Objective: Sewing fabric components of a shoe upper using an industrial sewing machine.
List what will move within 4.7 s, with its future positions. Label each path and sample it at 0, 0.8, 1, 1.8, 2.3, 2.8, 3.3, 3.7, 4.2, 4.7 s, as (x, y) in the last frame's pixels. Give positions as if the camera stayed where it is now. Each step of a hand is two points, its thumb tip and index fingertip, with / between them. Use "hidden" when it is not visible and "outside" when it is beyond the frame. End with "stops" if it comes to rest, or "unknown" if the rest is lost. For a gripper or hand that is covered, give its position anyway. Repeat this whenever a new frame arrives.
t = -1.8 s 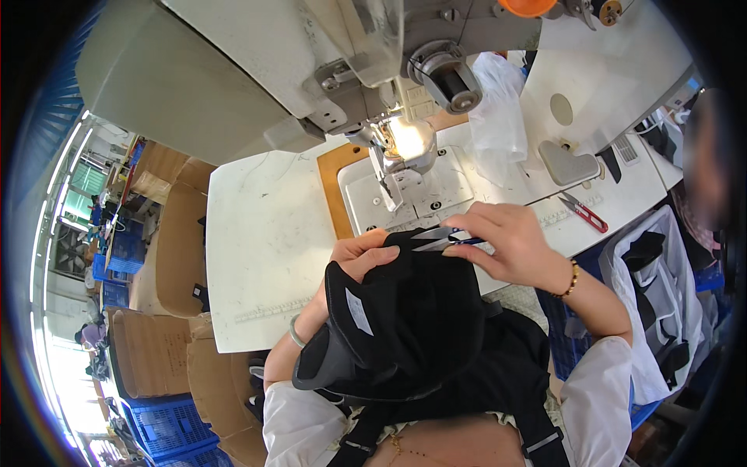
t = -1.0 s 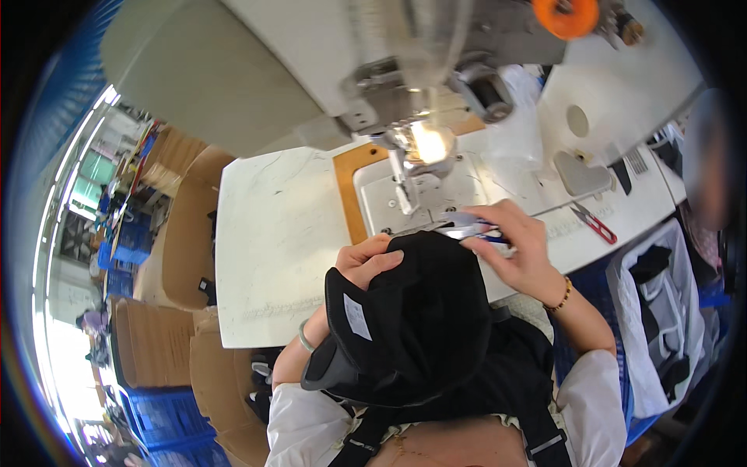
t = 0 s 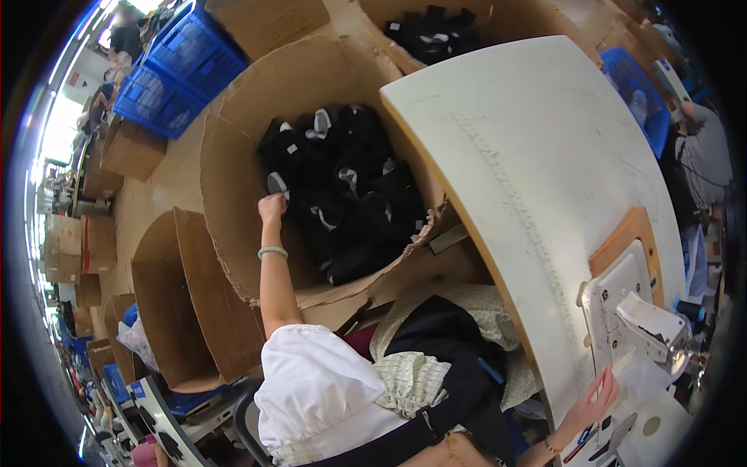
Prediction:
black fabric cap with white label: hidden (352, 262) (356, 261) (286, 100) (624, 214) (614, 365) (574, 399) (569, 406) stops
left hand: (285, 197)/(287, 194) (385, 267)/(372, 258) (381, 273)/(379, 271) (276, 137)/(278, 152) (577, 197)/(607, 214) (622, 326)/(676, 274) (595, 344)/(628, 328) (594, 349)/(624, 337) (623, 349)/(648, 353) (622, 374)/(626, 357)
right hand: (599, 378)/(608, 368) (506, 291)/(512, 258) (508, 288)/(512, 253) (510, 289)/(517, 258) (587, 263)/(651, 235) (633, 374)/(666, 341) (604, 394)/(621, 366) (613, 372)/(619, 371) (609, 358)/(625, 360) (598, 366)/(611, 363)

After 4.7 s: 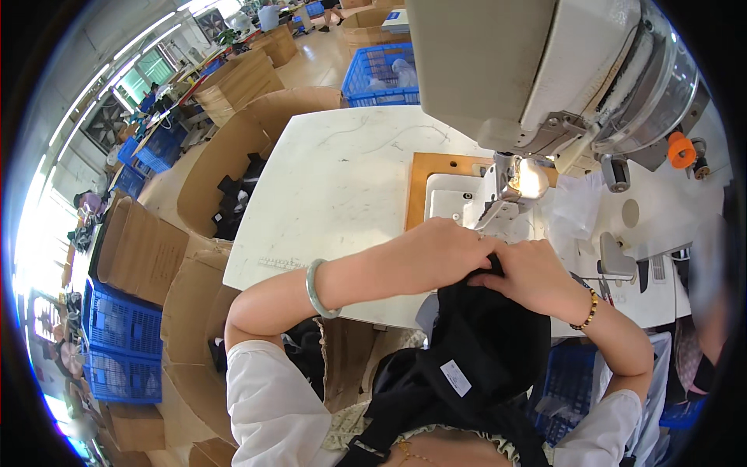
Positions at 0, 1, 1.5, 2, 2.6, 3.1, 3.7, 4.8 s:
black fabric cap with white label: (488, 333) (462, 343) (418, 155) (473, 159) (530, 167) (512, 175) (508, 182) (505, 197)
left hand: (487, 267)/(477, 254) (438, 280)/(436, 266) (386, 104)/(389, 96) (467, 157)/(480, 136) (468, 157)/(480, 134) (458, 171)/(468, 156) (461, 172)/(469, 165) (458, 189)/(478, 173)
right hand: (478, 283)/(497, 263) (468, 291)/(479, 272) (562, 190)/(577, 159) (533, 170)/(534, 151) (537, 180)/(534, 166) (542, 188)/(541, 173) (534, 199)/(538, 180) (540, 206)/(540, 204)

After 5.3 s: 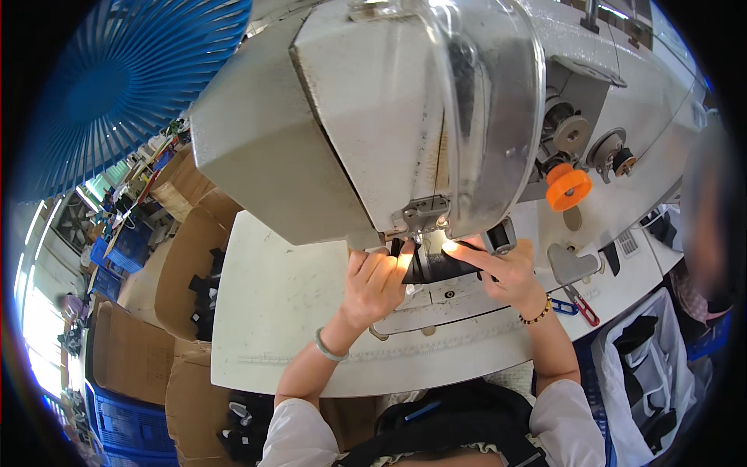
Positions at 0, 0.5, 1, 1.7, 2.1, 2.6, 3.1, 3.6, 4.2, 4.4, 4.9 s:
black fabric cap with white label: (437, 264) (434, 263) (435, 267) (434, 266) (437, 264) (433, 260) (432, 254) (426, 255) (413, 247) (414, 245) (410, 242)
left hand: (391, 269)/(407, 244) (400, 269)/(409, 244) (395, 273)/(406, 245) (394, 273)/(406, 247) (395, 271)/(405, 246) (392, 260)/(403, 243) (385, 262)/(399, 243) (382, 257)/(395, 240) (389, 249)/(393, 236) (389, 247)/(393, 234) (395, 245)/(394, 237)
right hand: (480, 262)/(459, 255) (483, 262)/(451, 251) (484, 261)/(462, 256) (483, 258)/(462, 251) (480, 255)/(461, 248) (477, 252)/(470, 248) (474, 249)/(464, 243) (471, 246)/(466, 245) (470, 237)/(469, 233) stops

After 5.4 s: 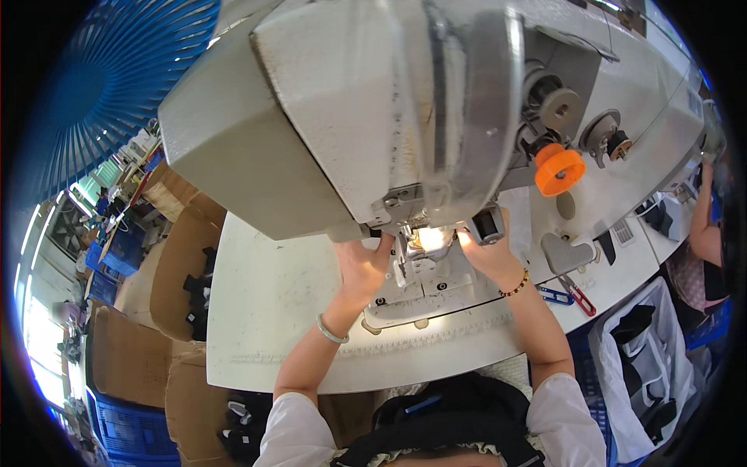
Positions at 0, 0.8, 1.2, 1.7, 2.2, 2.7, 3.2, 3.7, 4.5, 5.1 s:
black fabric cap with white label: (391, 232) (451, 229) (445, 235) (457, 221) (410, 236) (419, 248) (426, 254) stops
left hand: (377, 227)/(376, 218) (410, 196)/(410, 183) (379, 211)/(381, 201) (378, 210)/(381, 193) (370, 231)/(376, 219) (380, 252)/(392, 232) (381, 258)/(395, 238) stops
right hand: (460, 229)/(452, 219) (453, 194)/(463, 166) (455, 194)/(456, 170) (464, 194)/(460, 191) (451, 214)/(443, 214) (457, 235)/(450, 235) (460, 244)/(455, 245) (461, 245)/(460, 245) (461, 241)/(457, 241) (460, 243)/(456, 240)

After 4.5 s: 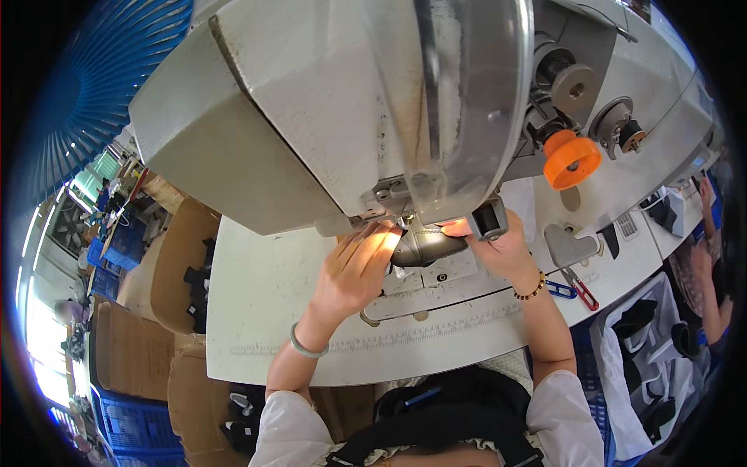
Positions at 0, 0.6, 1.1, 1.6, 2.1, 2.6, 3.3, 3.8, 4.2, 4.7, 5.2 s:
black fabric cap with white label: (427, 245) (425, 243) (429, 244) (427, 240) (417, 236) (408, 235) (391, 248) (392, 247) (392, 246) (374, 247) (306, 365)
blue-handled thread snips: (559, 288) (559, 288) (559, 288) (559, 288) (559, 288) (559, 288) (559, 288) (559, 288) (559, 288) (559, 288) (543, 284)
left hand: (382, 250)/(390, 234) (380, 249)/(390, 232) (387, 251)/(397, 246) (384, 247)/(395, 238) (382, 243)/(391, 234) (380, 240)/(387, 234) (378, 232)/(379, 232) (378, 229)/(386, 224) (376, 230)/(378, 229) (349, 220)/(349, 216) (276, 304)/(254, 310)
right hand: (461, 233)/(456, 233) (460, 235)/(455, 231) (461, 238)/(451, 233) (459, 232)/(455, 227) (458, 224)/(453, 222) (456, 219)/(456, 219) (454, 218)/(453, 212) (455, 219)/(451, 211) (455, 219)/(452, 211) (446, 210)/(438, 182) (535, 304)/(535, 286)

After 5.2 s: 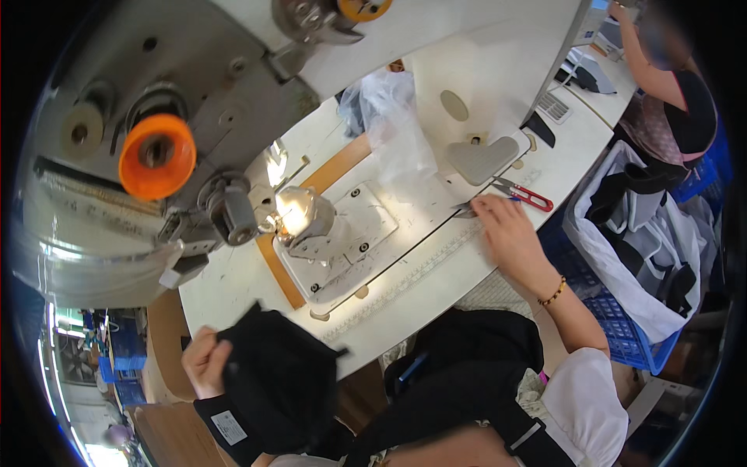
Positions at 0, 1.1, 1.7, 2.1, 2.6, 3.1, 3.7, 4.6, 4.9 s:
black fabric cap with white label: (278, 379) (360, 362) (352, 360) (356, 358) (360, 359) (358, 359) (357, 361) (229, 331) (178, 352)
blue-handled thread snips: (473, 209) (334, 296) (394, 272) (399, 309) (403, 307) (409, 298) (400, 298) (455, 244) (471, 201)
left hand: (228, 338)/(215, 351) (328, 306)/(337, 293) (323, 307)/(328, 308) (326, 303)/(325, 315) (326, 309)/(337, 300) (326, 310)/(336, 300) (326, 310)/(335, 305) (200, 375)/(199, 366) (217, 418)/(218, 411)
right hand: (480, 230)/(471, 212) (364, 295)/(339, 271) (403, 284)/(393, 261) (418, 308)/(418, 287) (422, 308)/(427, 288) (425, 301)/(430, 279) (418, 304)/(417, 282) (460, 256)/(455, 239) (478, 206)/(472, 187)

